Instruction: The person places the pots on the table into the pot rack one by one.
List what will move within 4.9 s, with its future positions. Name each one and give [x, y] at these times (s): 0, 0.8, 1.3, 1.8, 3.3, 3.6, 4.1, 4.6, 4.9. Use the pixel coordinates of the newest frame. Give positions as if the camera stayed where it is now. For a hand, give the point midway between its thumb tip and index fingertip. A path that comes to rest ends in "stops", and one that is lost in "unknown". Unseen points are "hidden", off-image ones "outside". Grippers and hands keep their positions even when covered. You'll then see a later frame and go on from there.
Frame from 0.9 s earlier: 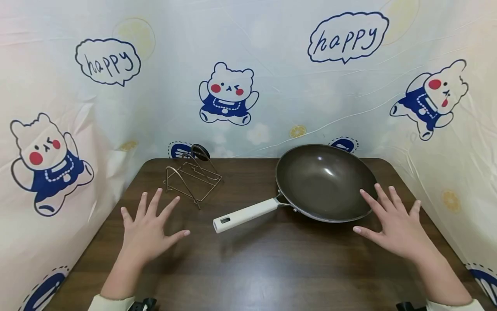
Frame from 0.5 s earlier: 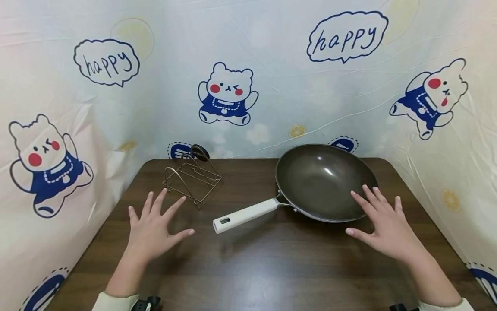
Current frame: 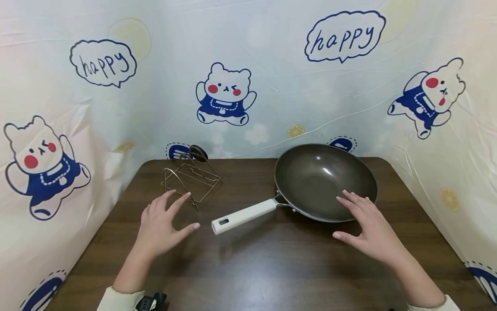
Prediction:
dark wok with white handle: [324, 183] [324, 183] [324, 183] [323, 183] [328, 165] [329, 150] [322, 148] [319, 137] [321, 137]
left hand: [186, 209] [206, 205] [221, 211] [229, 222] [238, 253] [246, 243] [254, 235] [255, 235] [252, 242]
right hand: [328, 217] [305, 220] [284, 225] [263, 225] [256, 223] [258, 216] [259, 214] [260, 210] [263, 210]

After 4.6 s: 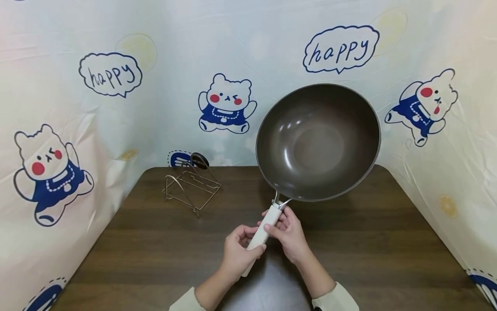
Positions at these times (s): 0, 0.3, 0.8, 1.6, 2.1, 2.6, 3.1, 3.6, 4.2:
dark wok with white handle: [318, 143] [320, 144] [302, 142] [273, 122] [256, 122] [222, 119] [191, 131] [173, 145] [155, 162]
left hand: [255, 241] [253, 247] [255, 254] [255, 248] [251, 241] [246, 240] [241, 237] [235, 236] [234, 229]
right hand: [261, 215] [264, 216] [262, 220] [254, 214] [247, 210] [234, 208] [222, 209] [213, 210] [209, 212]

